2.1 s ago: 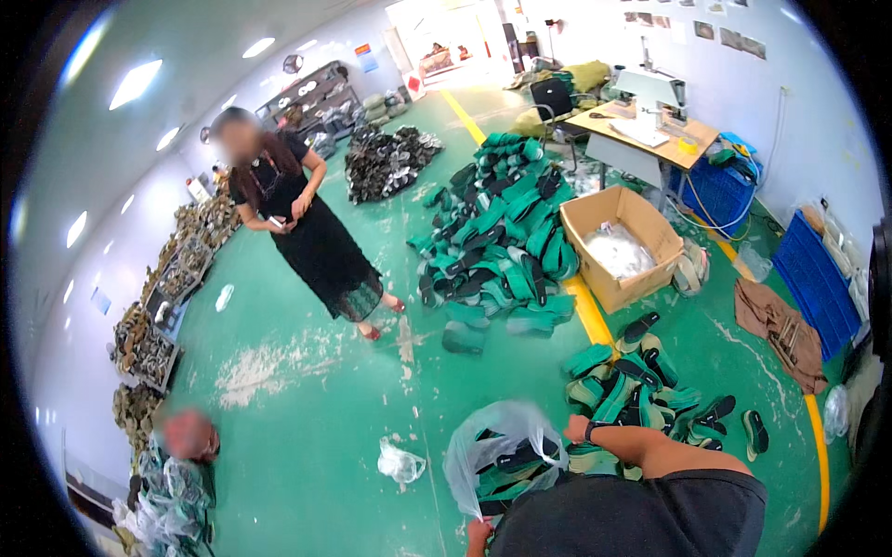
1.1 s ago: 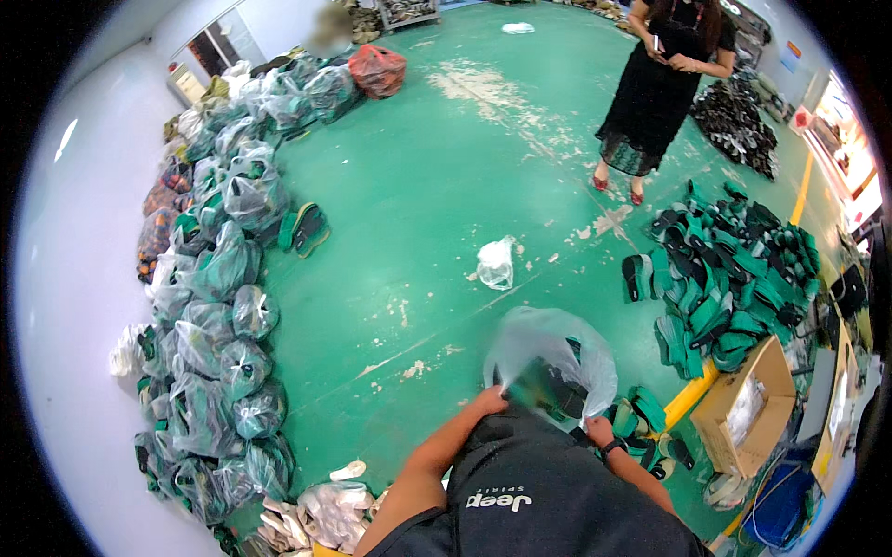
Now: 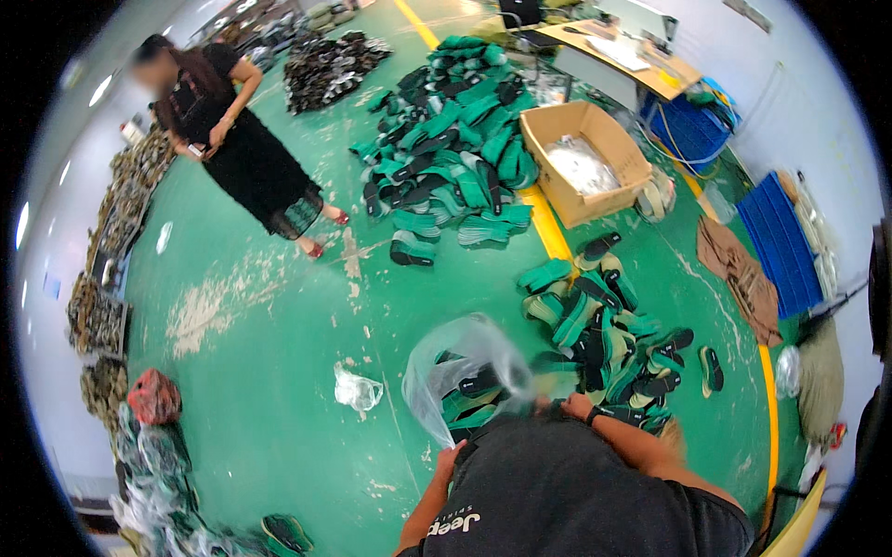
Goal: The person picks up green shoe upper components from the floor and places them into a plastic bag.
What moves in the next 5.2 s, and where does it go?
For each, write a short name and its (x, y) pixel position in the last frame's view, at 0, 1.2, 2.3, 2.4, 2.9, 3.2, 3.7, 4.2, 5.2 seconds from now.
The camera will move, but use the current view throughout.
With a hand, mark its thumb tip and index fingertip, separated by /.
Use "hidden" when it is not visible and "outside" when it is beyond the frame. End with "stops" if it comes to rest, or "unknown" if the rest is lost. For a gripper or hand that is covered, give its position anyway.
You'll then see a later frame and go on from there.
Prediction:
left hand: (465, 454)/(460, 453) (472, 447)/(471, 454) (460, 444)/(454, 449) (461, 444)/(455, 449) (461, 439)/(459, 448) (454, 438)/(460, 446) (463, 450)/(462, 449) (465, 448)/(460, 453) (457, 452)/(456, 456)
right hand: (560, 401)/(569, 409) (531, 378)/(541, 383) (560, 407)/(567, 409) (562, 407)/(569, 410) (561, 401)/(570, 407) (555, 394)/(565, 404) (549, 393)/(557, 405) (561, 398)/(569, 407) (552, 394)/(557, 401)

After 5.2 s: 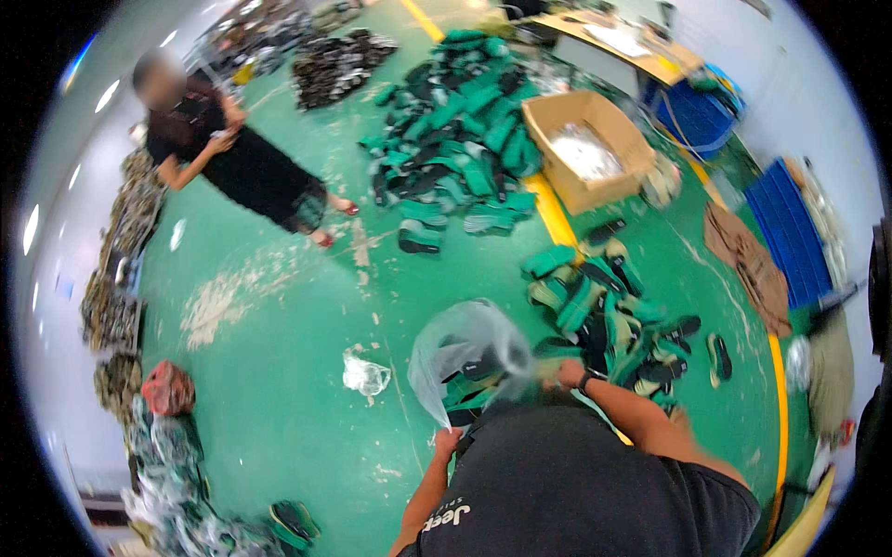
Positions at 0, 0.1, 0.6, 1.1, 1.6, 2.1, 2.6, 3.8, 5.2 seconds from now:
left hand: (459, 431)/(458, 435) (455, 432)/(452, 437) (460, 431)/(459, 432) (459, 427)/(459, 431) (462, 424)/(458, 433) (461, 429)/(462, 429) (457, 426)/(456, 429) (461, 429)/(459, 436) (438, 412)/(445, 426)
right hand: (554, 374)/(560, 381) (548, 377)/(557, 385) (562, 389)/(572, 394) (536, 372)/(549, 375) (542, 381)/(558, 381) (552, 377)/(565, 385) (551, 372)/(564, 380) (423, 237)/(411, 214) (586, 465)/(590, 469)

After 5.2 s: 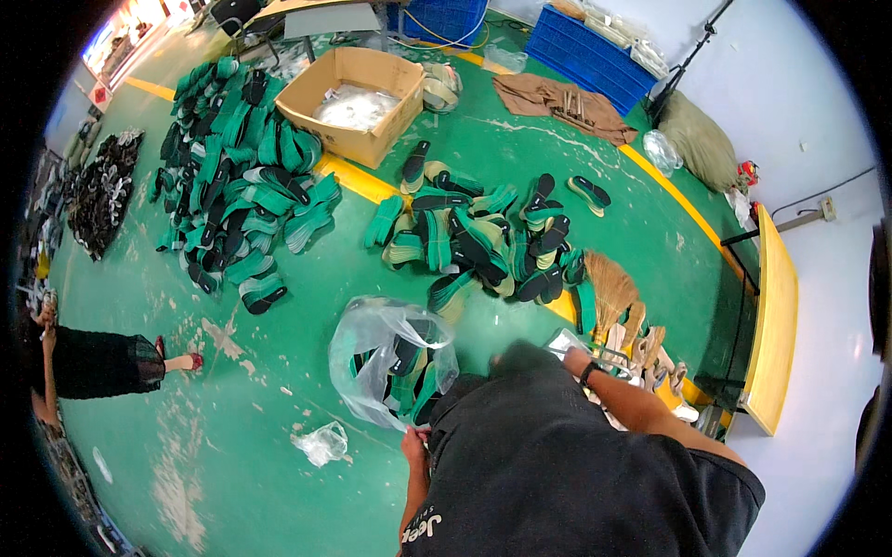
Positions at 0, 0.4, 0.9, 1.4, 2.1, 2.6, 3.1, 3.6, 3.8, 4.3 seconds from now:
translucent plastic bag: (393, 362) (400, 345) (391, 348) (404, 341) (401, 338) (406, 347) (411, 359) (410, 354) (399, 376) (406, 365)
bundle of green and black insoles: (481, 251) (481, 251) (481, 251) (481, 251) (479, 225) (281, 163) (254, 143) (400, 248) (474, 303) (482, 342)
left hand: (408, 426)/(424, 431) (441, 420)/(443, 421) (442, 429)/(446, 428) (460, 427)/(463, 430) (460, 425)/(466, 422) (433, 396)/(438, 397) (440, 399)/(446, 403) (431, 418)/(439, 422) (429, 429)/(439, 431) (433, 432)/(438, 431)
right hand: (562, 358)/(567, 358) (486, 313)/(488, 283) (443, 331)/(449, 328) (470, 254)/(484, 238) (463, 240)/(479, 223) (278, 168)/(292, 143) (234, 145)/(255, 108) (411, 266)/(404, 231) (480, 325)/(473, 296) (508, 366)/(493, 335)

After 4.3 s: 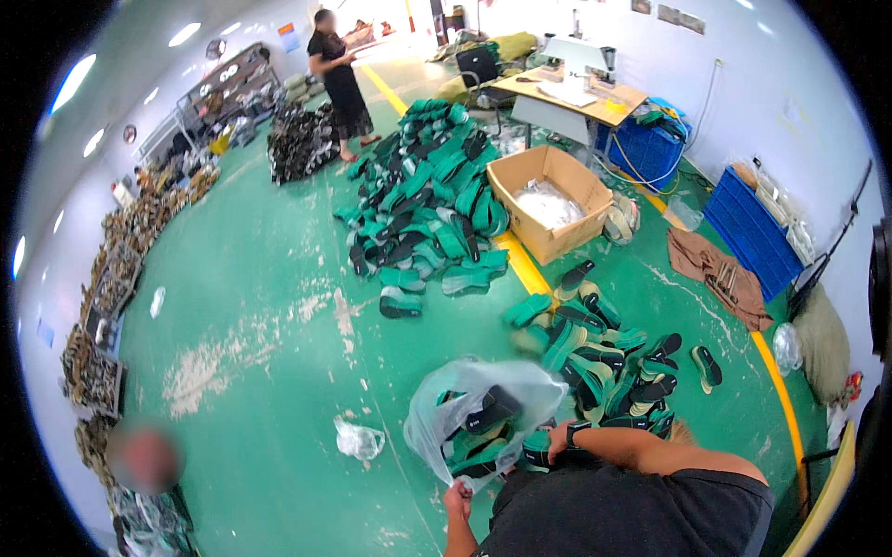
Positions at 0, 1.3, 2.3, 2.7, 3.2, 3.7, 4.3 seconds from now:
translucent plastic bag: (477, 418) (470, 410) (488, 418) (498, 417) (499, 415) (491, 414) (514, 393)
bundle of green and black insoles: (544, 446) (481, 445) hidden hidden hidden hidden hidden
left hand: (456, 480)/(461, 483) (460, 481)/(467, 477) (487, 477)/(486, 478) (489, 481)/(487, 482) (490, 477)/(489, 480) (482, 492)/(483, 493) (479, 466)/(481, 467)
right hand: (553, 462)/(558, 435) (471, 453)/(469, 430) (560, 410)/(566, 411) (582, 434)/(590, 435) (582, 431)/(589, 435) (569, 414)/(590, 389) (534, 389)/(537, 386)

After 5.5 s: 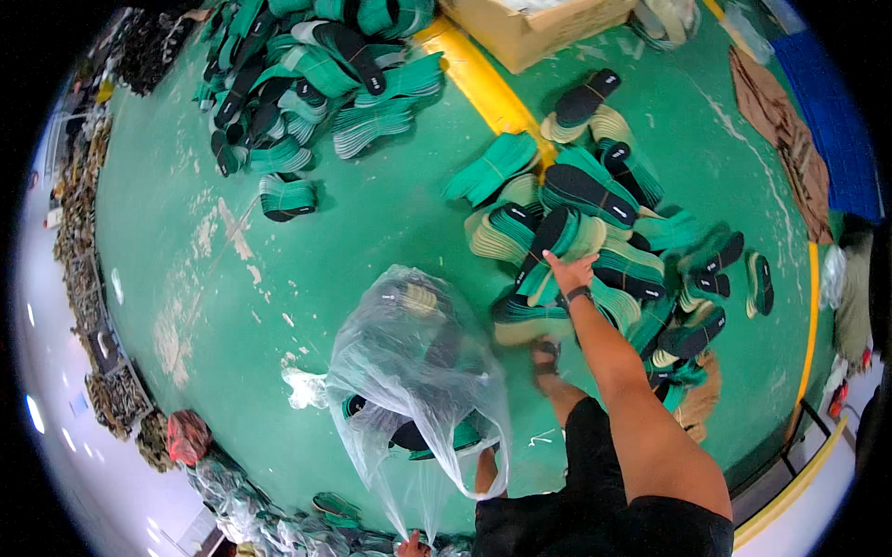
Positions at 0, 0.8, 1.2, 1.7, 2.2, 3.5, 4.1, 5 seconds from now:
translucent plastic bag: (414, 383) (408, 419) (401, 466) (394, 481) (401, 443) (405, 436) (399, 452) (381, 439)
bundle of green and black insoles: (557, 251) (560, 417) (460, 552) (411, 478) (415, 473) (415, 473) (415, 473) hidden
bundle of green and black insoles: hidden hidden hidden (604, 312) (604, 312) (474, 538) (414, 455) hidden
left hand: (425, 545)/(419, 534) (417, 526)/(424, 529) (400, 523)/(409, 511) (399, 542)/(414, 539) (407, 537)/(417, 533) (410, 537)/(422, 525) (422, 539)/(429, 534) (342, 530)/(353, 535)
right hand: (543, 257)/(596, 258) (572, 409)/(569, 371) (438, 555)/(440, 518) (392, 473)/(364, 440) (441, 429)/(444, 405) (499, 548)/(500, 504) (478, 460)/(506, 450) (421, 443)/(448, 439)

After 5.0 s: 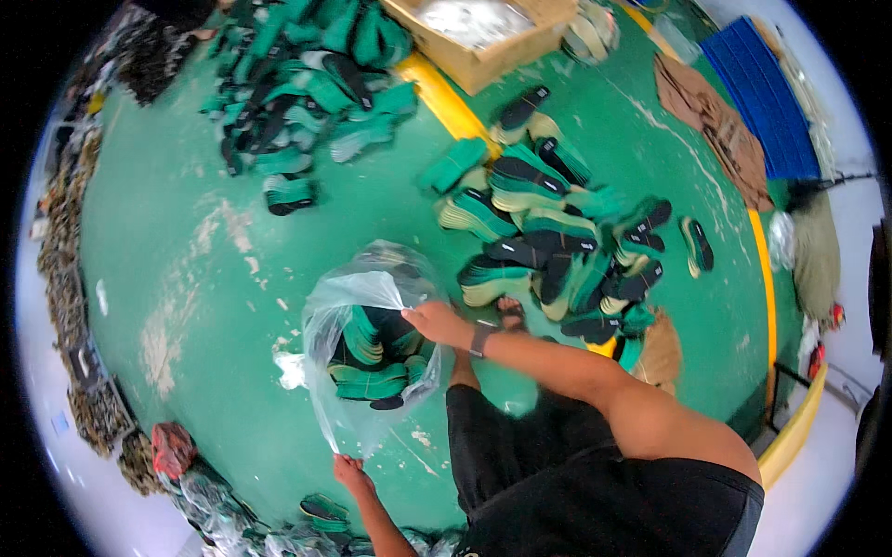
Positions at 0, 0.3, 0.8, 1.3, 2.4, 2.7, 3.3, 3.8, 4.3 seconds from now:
translucent plastic bag: (374, 338) (389, 323) (400, 352) (392, 347) (358, 385) (371, 351) (372, 374) (373, 367) (385, 367)
bundle of green and black insoles: (514, 252) (514, 252) (514, 252) (481, 239) (374, 412) hidden hidden hidden hidden
left hand: (335, 454)/(345, 459) (365, 463)/(370, 476) (370, 480)/(374, 485) (371, 469)/(382, 477) (392, 460)/(401, 459) (403, 447)/(409, 445) (413, 438)/(426, 441) (414, 451)/(425, 453) (401, 446)/(410, 454)
right hand: (405, 311)/(423, 320) (482, 285)/(484, 300) (471, 229)/(489, 202) (479, 255)/(487, 232) (429, 358)/(429, 320) (446, 330)/(454, 330) (466, 340)/(475, 334) (465, 359)/(466, 353) (444, 364)/(452, 354)

